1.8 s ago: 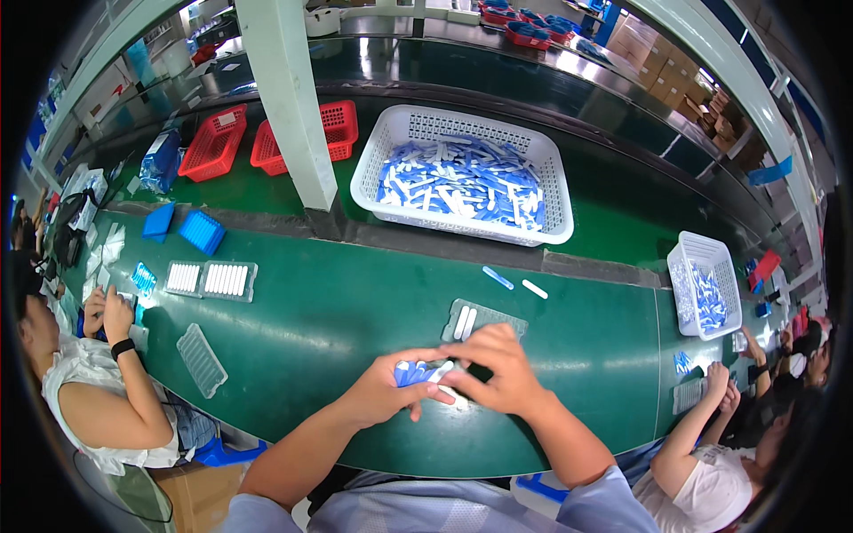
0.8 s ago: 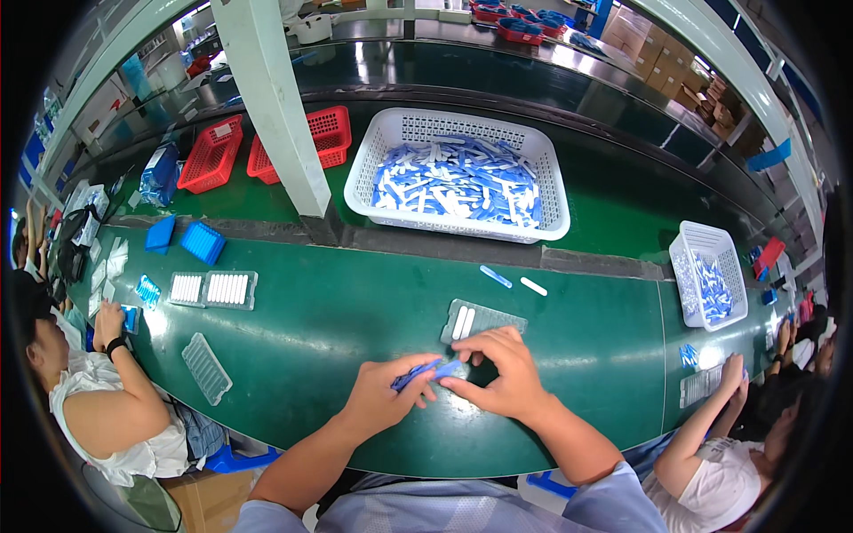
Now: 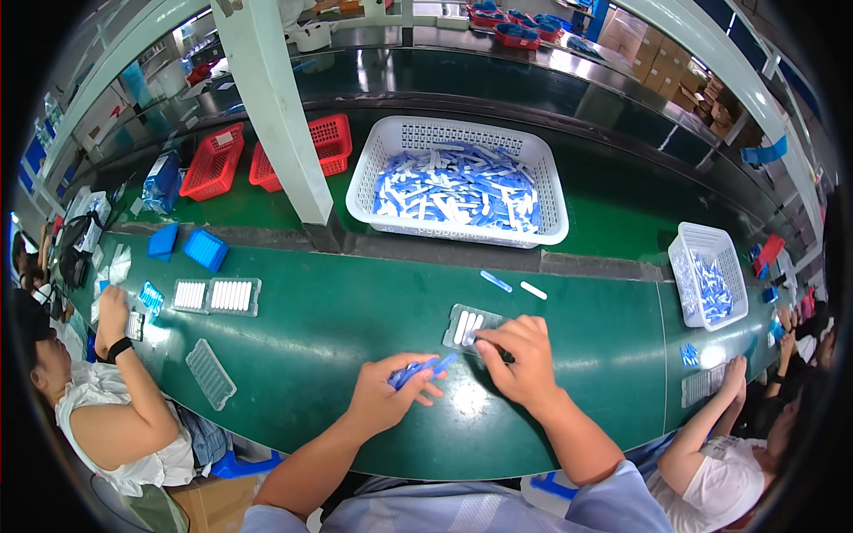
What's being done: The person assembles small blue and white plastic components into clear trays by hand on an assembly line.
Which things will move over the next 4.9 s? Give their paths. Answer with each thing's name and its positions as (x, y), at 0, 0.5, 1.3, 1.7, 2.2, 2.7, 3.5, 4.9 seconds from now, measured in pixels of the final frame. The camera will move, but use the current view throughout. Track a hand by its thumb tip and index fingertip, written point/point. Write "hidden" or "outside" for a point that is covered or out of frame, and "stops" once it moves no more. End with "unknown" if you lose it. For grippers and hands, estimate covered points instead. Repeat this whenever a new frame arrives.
blue and white plastic piece: hidden hidden (496, 338) (513, 331) (493, 338) stops
blue and white plastic piece: hidden hidden hidden hidden hidden (444, 379) (507, 325) (506, 329)
left hand: (431, 373)/(439, 360) (432, 373)/(437, 359) (428, 377)/(440, 361) (431, 379)/(441, 363) (431, 391)/(445, 369) (443, 397)/(454, 382) (436, 392)/(450, 369) (437, 389)/(443, 377)
right hand: (477, 351)/(481, 345) (489, 351)/(497, 338) (508, 341)/(511, 341) (526, 322)/(528, 336) (495, 349)/(497, 339) (481, 358)/(479, 353) (512, 324)/(513, 315) (506, 332)/(503, 310)

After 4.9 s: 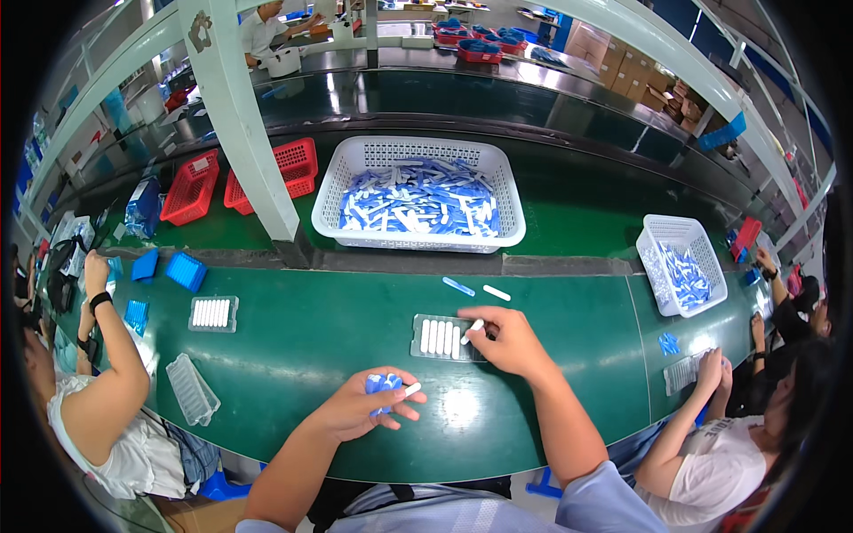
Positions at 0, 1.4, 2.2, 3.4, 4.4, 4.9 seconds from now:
bunch of blue and white plastic pieces: (385, 389) (384, 387) (409, 389) (420, 383) hidden hidden
blue and white plastic piece: (409, 390) (489, 326) (477, 336) stops
blue and white plastic piece: hidden (403, 381) (436, 381) (474, 342) (476, 336) (478, 336)
left hand: (407, 393)/(413, 382) (407, 395)/(418, 379) (431, 395)/(436, 392) (438, 386)/(445, 367) (464, 369)/(463, 346) (459, 375)/(465, 346)
right hand: (473, 335)/(468, 314) (499, 323)/(498, 319) (451, 372)/(448, 356) (483, 337)/(487, 309) (489, 343)/(487, 334) (489, 347)/(483, 335)

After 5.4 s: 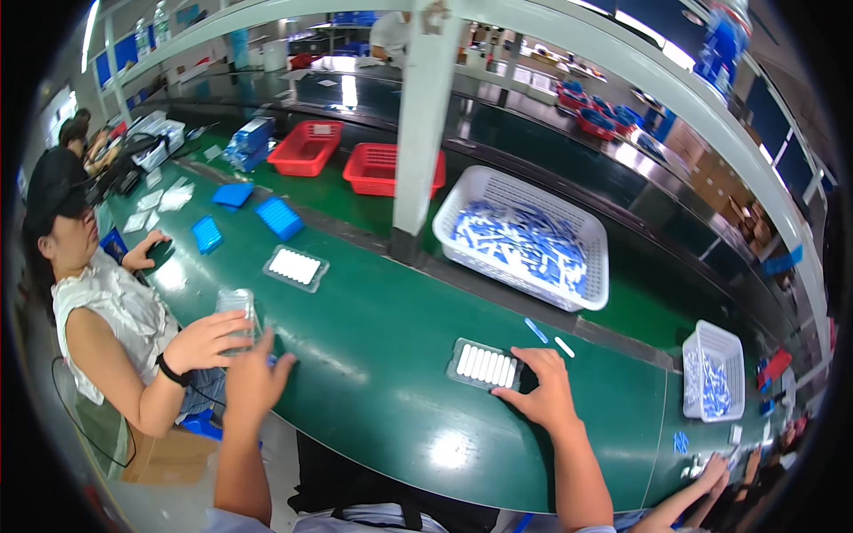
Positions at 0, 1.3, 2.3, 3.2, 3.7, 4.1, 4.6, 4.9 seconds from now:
bunch of blue and white plastic pieces: (271, 361) hidden (370, 457) (312, 397) (359, 408) (373, 397) (378, 435) (387, 438)
clear slotted plastic tray: (485, 366) (329, 286) stops
clear slotted plastic tray: (236, 312) (257, 326) (407, 419) (365, 406) (394, 412) (419, 385) stops
clear slotted plastic tray: (236, 314) (259, 330) (425, 426) (445, 430) (467, 437) (473, 430) (483, 418) (483, 418)
clear slotted plastic tray: hidden (253, 323) (437, 431) (522, 427) (534, 440) (547, 435) (562, 429) (562, 429)
left hand: (287, 357)/(272, 330) (269, 367)/(285, 370) (392, 469)/(398, 439) (354, 434)/(345, 380) (381, 436)/(364, 373) (406, 417)/(403, 382) (395, 430)/(415, 420) (405, 449)/(425, 430)
right hand: (497, 392)/(515, 352) (265, 348)/(282, 308) (467, 466)/(463, 410) (534, 453)/(546, 404) (507, 469)/(521, 423) unknown

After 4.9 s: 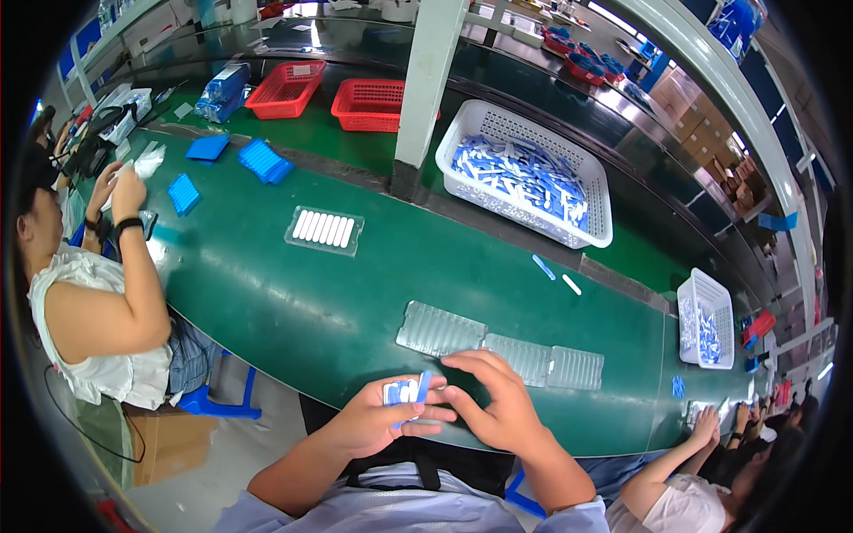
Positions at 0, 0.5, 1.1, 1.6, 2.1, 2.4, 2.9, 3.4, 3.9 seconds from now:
bunch of blue and white plastic pieces: (403, 393) (379, 379) (373, 382) (377, 400) (370, 381) (373, 384) (365, 378) (357, 379) (359, 380)
blue and white plastic piece: (424, 388) (444, 327) (416, 327) stops
blue and white plastic piece: hidden (398, 374) (392, 374) (411, 406) (405, 375) (411, 374) (429, 323) (437, 329) (425, 322)
left hand: (425, 403)/(440, 380) (401, 387)/(416, 372) (396, 395)/(410, 373) (396, 405)/(423, 408) (396, 383)/(399, 385) (401, 383)/(411, 379) (388, 377)/(396, 365) (381, 377)/(388, 367) (384, 379)/(390, 370)
right hand: (453, 394)/(451, 366) (445, 336)/(451, 329) (425, 370)/(422, 343) (426, 407)/(419, 396) (439, 382)/(427, 362) (424, 381)/(419, 371) (438, 341)/(440, 335) (444, 325)/(447, 327) (428, 329)/(427, 296)

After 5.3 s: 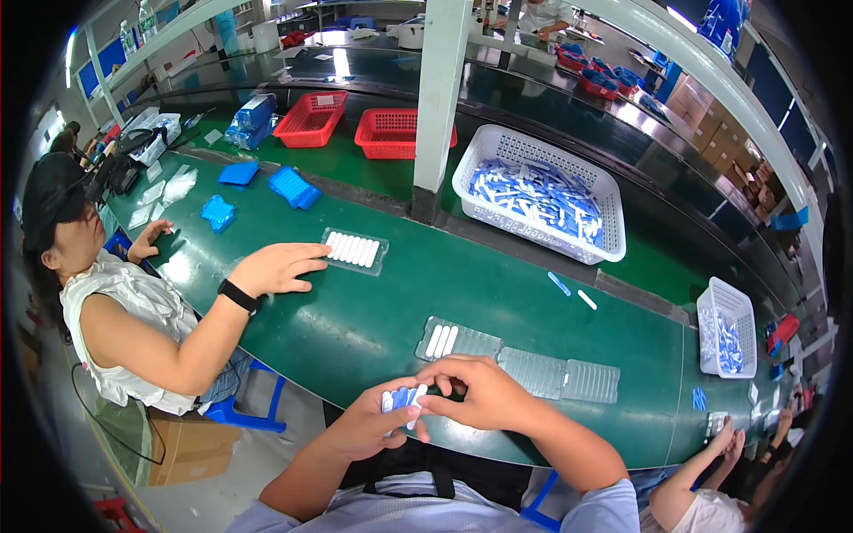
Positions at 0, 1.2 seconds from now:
right hand: (431, 395)/(431, 379) (475, 359)/(473, 358)

